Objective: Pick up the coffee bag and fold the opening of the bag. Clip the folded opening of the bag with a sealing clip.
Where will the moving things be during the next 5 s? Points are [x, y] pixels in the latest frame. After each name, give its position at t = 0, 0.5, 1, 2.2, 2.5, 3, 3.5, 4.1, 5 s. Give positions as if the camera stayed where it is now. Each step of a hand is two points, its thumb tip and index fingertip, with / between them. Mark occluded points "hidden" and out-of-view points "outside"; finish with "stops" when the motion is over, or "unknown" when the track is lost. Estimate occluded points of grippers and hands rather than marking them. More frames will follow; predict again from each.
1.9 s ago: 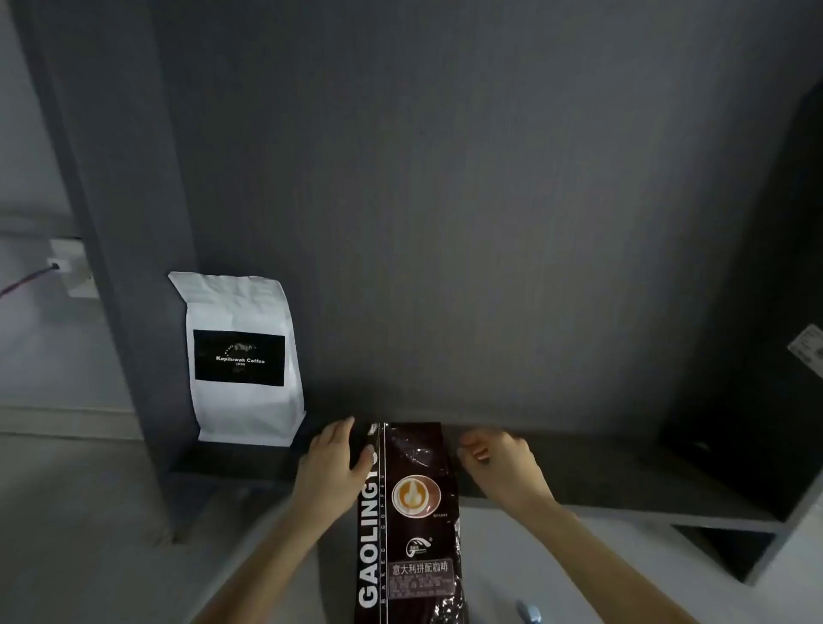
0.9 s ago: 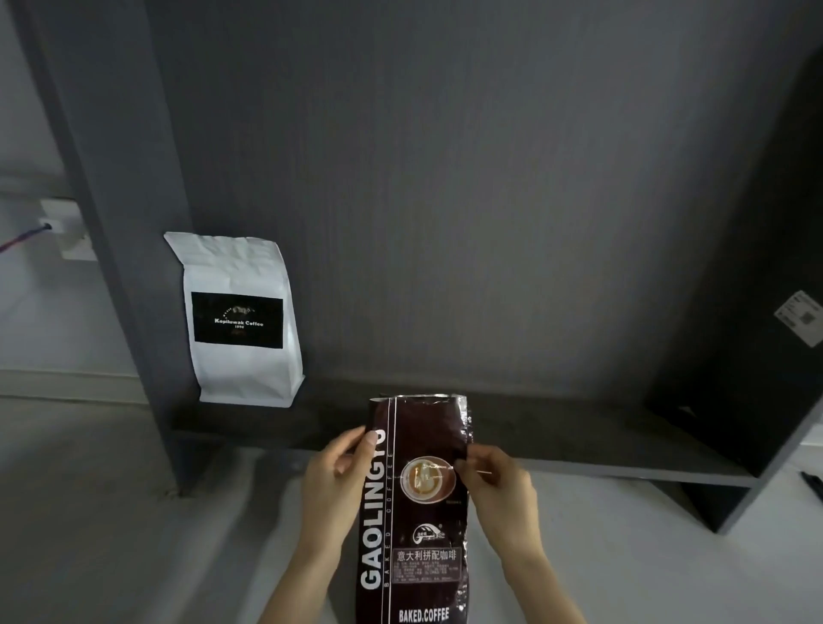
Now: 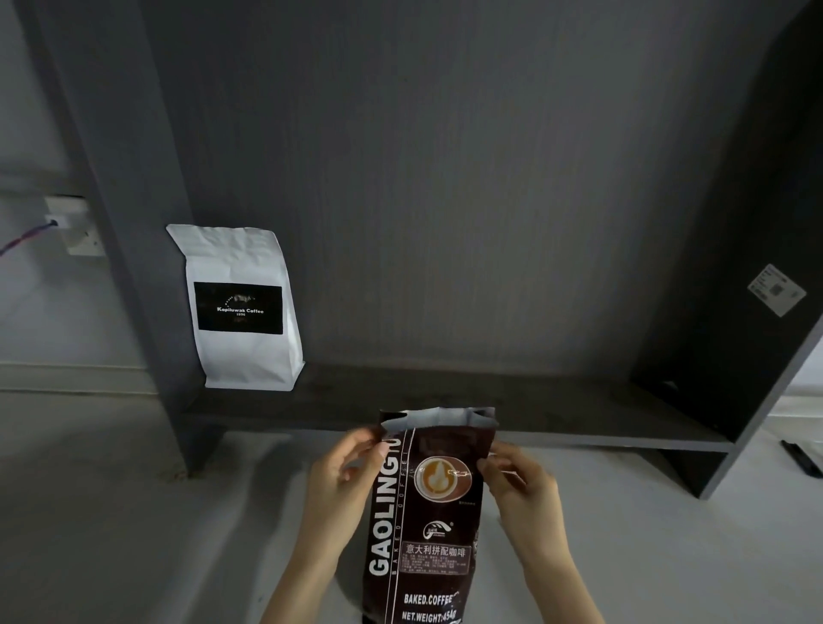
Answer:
brown coffee bag: [426, 521] [421, 536] [420, 534] [428, 540] [428, 542] [430, 546] [434, 546] [432, 553] [427, 546]
light blue sealing clip: [515, 538] [515, 538] [515, 538] [515, 538] [527, 553] [519, 540] [501, 458] [454, 488] [463, 505]
left hand: [386, 447]/[392, 436] [366, 455]/[392, 454] [391, 483]/[386, 443] [395, 493]/[396, 477] [395, 492]/[398, 478] [400, 494]/[399, 475] [401, 477]/[401, 459] [414, 467]/[430, 461] [397, 458]/[412, 450]
right hand: [479, 461]/[474, 452] [492, 464]/[465, 459] [463, 492]/[464, 461] [537, 560]/[548, 539] [543, 594]/[542, 562] [532, 562]/[525, 538] [507, 485]/[502, 456] [479, 510]/[464, 475] [522, 548]/[502, 525]

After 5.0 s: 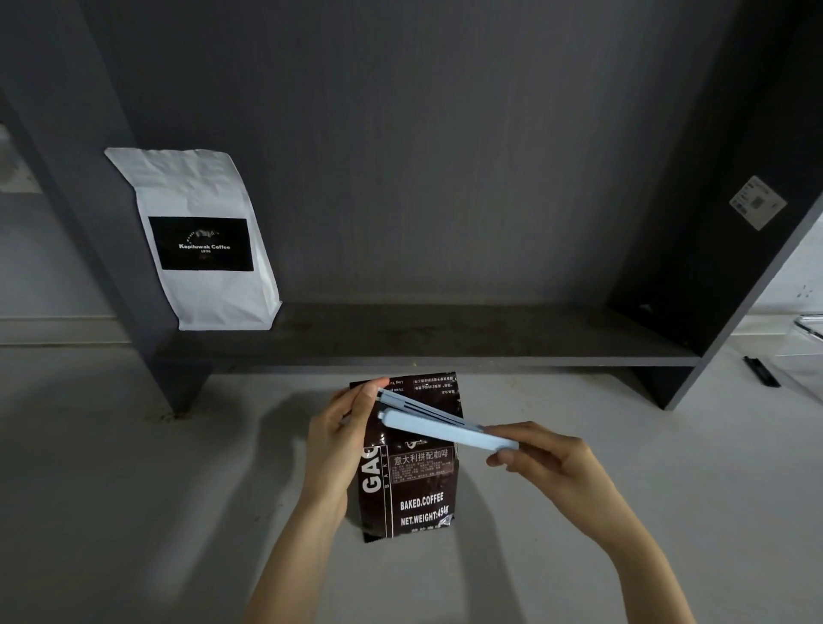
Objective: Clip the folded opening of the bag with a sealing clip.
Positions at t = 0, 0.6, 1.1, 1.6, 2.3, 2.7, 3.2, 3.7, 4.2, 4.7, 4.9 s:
light blue sealing clip: [445, 426] [469, 384] [419, 412] [410, 407] [408, 405] [408, 407] [409, 409] [409, 410] [408, 412] [408, 409] [407, 403]
left hand: [376, 381]/[391, 374] [373, 421]/[374, 406] [377, 426]/[383, 413] [379, 424]/[385, 406] [365, 404]/[374, 395] [365, 411]/[381, 397] [371, 406]/[375, 400] [367, 411]/[374, 408] [367, 414]/[367, 414] [365, 410]/[371, 408] [368, 421]/[373, 402]
right hand: [498, 455]/[480, 437] [516, 411]/[507, 393] [468, 411]/[462, 387] [462, 410]/[457, 393] [461, 409]/[459, 396] [461, 409]/[459, 396] [464, 411]/[462, 397] [465, 411]/[461, 398] [463, 412]/[460, 399] [463, 408]/[460, 393] [458, 418]/[458, 388]

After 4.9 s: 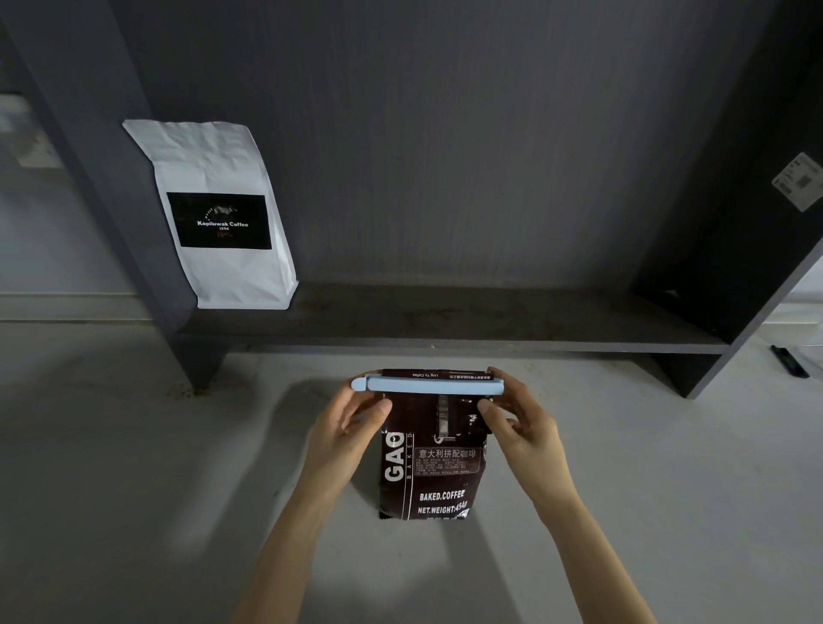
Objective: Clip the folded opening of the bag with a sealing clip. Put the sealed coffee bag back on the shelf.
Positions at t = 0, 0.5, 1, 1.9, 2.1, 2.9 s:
brown coffee bag: [432, 446] [422, 430] [418, 424] [351, 236] [345, 237] [346, 248]
light blue sealing clip: [428, 385] [412, 360] [409, 347] [340, 165] [333, 174] [338, 184]
left hand: [389, 401]/[394, 382] [412, 467]/[400, 430] [400, 449]/[403, 427] [325, 261]/[322, 237] [322, 265]/[322, 246] [324, 267]/[319, 255]
right hand: [480, 401]/[480, 370] [468, 442]/[463, 418] [462, 432]/[458, 409] [399, 254]/[381, 230] [390, 262]/[369, 240] [375, 282]/[382, 237]

